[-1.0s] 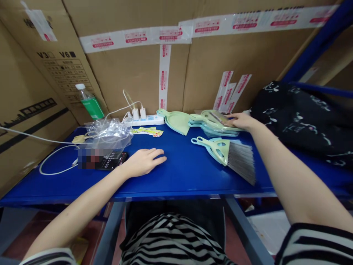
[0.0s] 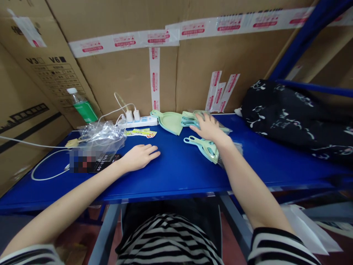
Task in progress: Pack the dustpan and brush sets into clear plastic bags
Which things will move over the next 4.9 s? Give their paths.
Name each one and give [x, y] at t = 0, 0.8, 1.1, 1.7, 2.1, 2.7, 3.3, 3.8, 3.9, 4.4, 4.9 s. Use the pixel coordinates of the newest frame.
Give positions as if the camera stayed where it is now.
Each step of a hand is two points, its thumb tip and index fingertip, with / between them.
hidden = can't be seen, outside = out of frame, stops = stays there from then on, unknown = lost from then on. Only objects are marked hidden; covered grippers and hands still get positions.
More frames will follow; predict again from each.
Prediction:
green dustpan: [172, 122] [171, 122] [168, 123] [160, 153] [164, 159] [165, 161] [165, 157] stops
green brush with gray bristles: [215, 151] [215, 151] [215, 152] [196, 152] [177, 158] [162, 162] [160, 157] stops
left hand: [151, 156]/[158, 154] [169, 128]/[169, 131] [164, 133]/[164, 135] [163, 172]/[165, 171] [146, 147]/[147, 150] [144, 145]/[146, 147] [148, 150]/[147, 154] [149, 151]/[148, 155] [149, 151]/[148, 157] [150, 154]/[148, 158] [150, 156]/[149, 157]
right hand: [187, 124]/[193, 115] [189, 138]/[191, 133] [195, 142]/[194, 142] [173, 140]/[170, 138] [156, 149]/[151, 145] [147, 151]/[143, 144] [187, 144]/[179, 140] [150, 162]/[145, 148] [150, 162]/[146, 148] [154, 159]/[146, 148] [151, 161]/[148, 146]

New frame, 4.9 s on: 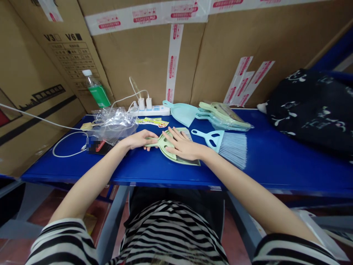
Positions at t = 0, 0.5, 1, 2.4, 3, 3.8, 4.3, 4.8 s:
yellow printed label card: [156, 122] [156, 122] [153, 122] [181, 150] [181, 149] [183, 150] [183, 150] [189, 152]
left hand: [162, 144]/[160, 145] [158, 146]/[155, 147] [157, 146]/[154, 147] [158, 146]/[155, 146] [158, 145]/[156, 146] [158, 145]/[155, 146] [159, 146]/[157, 148] [144, 127]/[146, 128]
right hand: [163, 149]/[159, 134] [173, 127]/[166, 127] [167, 122]/[165, 125] [177, 156]/[169, 137] [180, 152]/[172, 137] [203, 140]/[192, 132] [201, 135]/[191, 129] [180, 132]/[175, 130]

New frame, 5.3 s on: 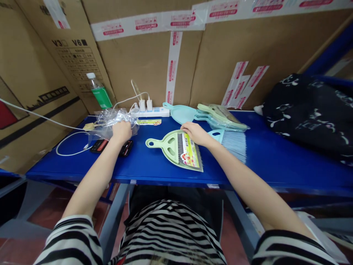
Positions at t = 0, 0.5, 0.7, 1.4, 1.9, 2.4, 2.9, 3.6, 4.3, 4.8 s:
green dustpan: [180, 150] [180, 150] [182, 147] [183, 146] [183, 146] [187, 145] [182, 147] [176, 149] [167, 144] [164, 144]
green brush with gray bristles: [178, 148] [178, 147] [180, 145] [181, 144] [181, 144] [185, 143] [180, 145] [174, 147] [165, 142] [162, 142]
yellow printed label card: [189, 149] [188, 149] [190, 146] [190, 145] [192, 145] [195, 144] [189, 147] [182, 150] [172, 146] [168, 144]
clear plastic bag: [116, 124] [117, 125] [128, 133] [144, 139] [148, 141] [155, 143] [162, 145] [164, 146] [166, 146] [166, 147]
left hand: [129, 131]/[128, 126] [126, 128]/[129, 126] [141, 131]/[145, 130] [148, 130]/[153, 129] [148, 129]/[151, 125] [136, 130]/[141, 124] [145, 134]/[148, 123] [149, 134]/[152, 127] [137, 131]/[144, 123] [136, 127]/[141, 125]
right hand: [182, 130]/[179, 135] [184, 129]/[181, 135] [188, 126]/[185, 132] [190, 126]/[187, 131] [190, 127]/[187, 132] [194, 125]/[191, 130] [190, 128]/[189, 131] [185, 130]/[186, 134] [189, 138]/[186, 133] [194, 135]/[188, 132]

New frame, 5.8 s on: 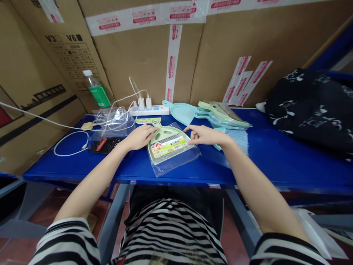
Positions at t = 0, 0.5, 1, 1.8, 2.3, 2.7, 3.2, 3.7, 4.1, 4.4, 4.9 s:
green dustpan: [167, 143] [169, 141] [172, 138] stops
green brush with gray bristles: [167, 140] [168, 138] [172, 136] stops
clear plastic bag: [172, 149] [171, 147] [172, 144] [172, 144] [172, 144] [172, 144] [172, 140] stops
left hand: [153, 134]/[159, 131] [154, 143]/[152, 141] [157, 146]/[157, 139] [159, 153]/[160, 154] [157, 165]/[158, 156] [155, 156]/[156, 158] [157, 149]/[153, 153] [157, 144]/[154, 147] [153, 141]/[159, 140] [155, 142]/[169, 144] [156, 143]/[170, 145]
right hand: [186, 145]/[181, 137] [184, 149]/[188, 140] [185, 153]/[191, 141] [186, 156]/[183, 153] [182, 153]/[176, 154] [180, 152]/[180, 154] [183, 152]/[186, 154] [184, 147]/[186, 145] [187, 143]/[179, 141] [191, 143]/[183, 141] [183, 144]/[173, 147]

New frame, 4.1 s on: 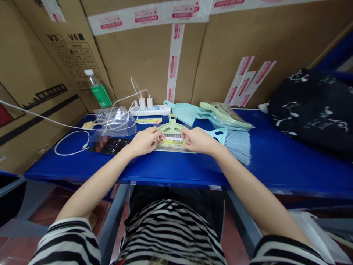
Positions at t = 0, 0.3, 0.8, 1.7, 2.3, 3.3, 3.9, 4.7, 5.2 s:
yellow printed label card: [173, 142] [174, 143] [173, 143] [172, 141] [172, 142] [172, 142] [173, 142] [175, 142] [181, 142]
left hand: [154, 142]/[160, 141] [156, 142]/[170, 144] [157, 143]/[171, 145] [142, 137]/[151, 144] [155, 142]/[161, 146] [146, 139]/[152, 144] [150, 138]/[156, 143] [153, 145]/[158, 148] [167, 154]/[170, 155]
right hand: [188, 144]/[180, 142] [192, 144]/[184, 142] [184, 145]/[174, 148] [198, 141]/[190, 148] [180, 139]/[173, 142] [199, 141]/[188, 146] [195, 137]/[189, 142] [189, 134]/[193, 141] [192, 130]/[188, 131]

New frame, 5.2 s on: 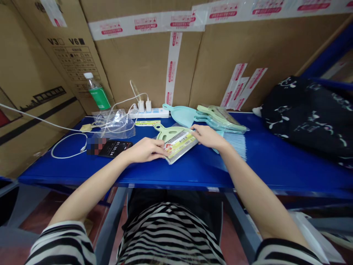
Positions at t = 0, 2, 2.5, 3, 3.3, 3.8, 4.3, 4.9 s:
green dustpan: [177, 142] hidden hidden hidden [221, 110] stops
green brush with gray bristles: [175, 139] hidden hidden hidden [220, 108] stops
clear plastic bag: [178, 144] hidden hidden hidden [224, 110] [227, 112] stops
light blue dustpan: [183, 116] [183, 116] [183, 116] [183, 116] [183, 116] [183, 116] [184, 116] [182, 129]
light blue brush: [224, 142] [224, 142] [224, 142] [224, 142] [224, 142] [224, 142] [222, 146] [221, 149]
left hand: [166, 156]/[169, 158] [160, 142]/[169, 140] [160, 143]/[170, 141] [160, 145]/[169, 144] [161, 147]/[167, 146] [164, 150]/[170, 150] [183, 129]/[185, 128] [187, 142]/[186, 144]

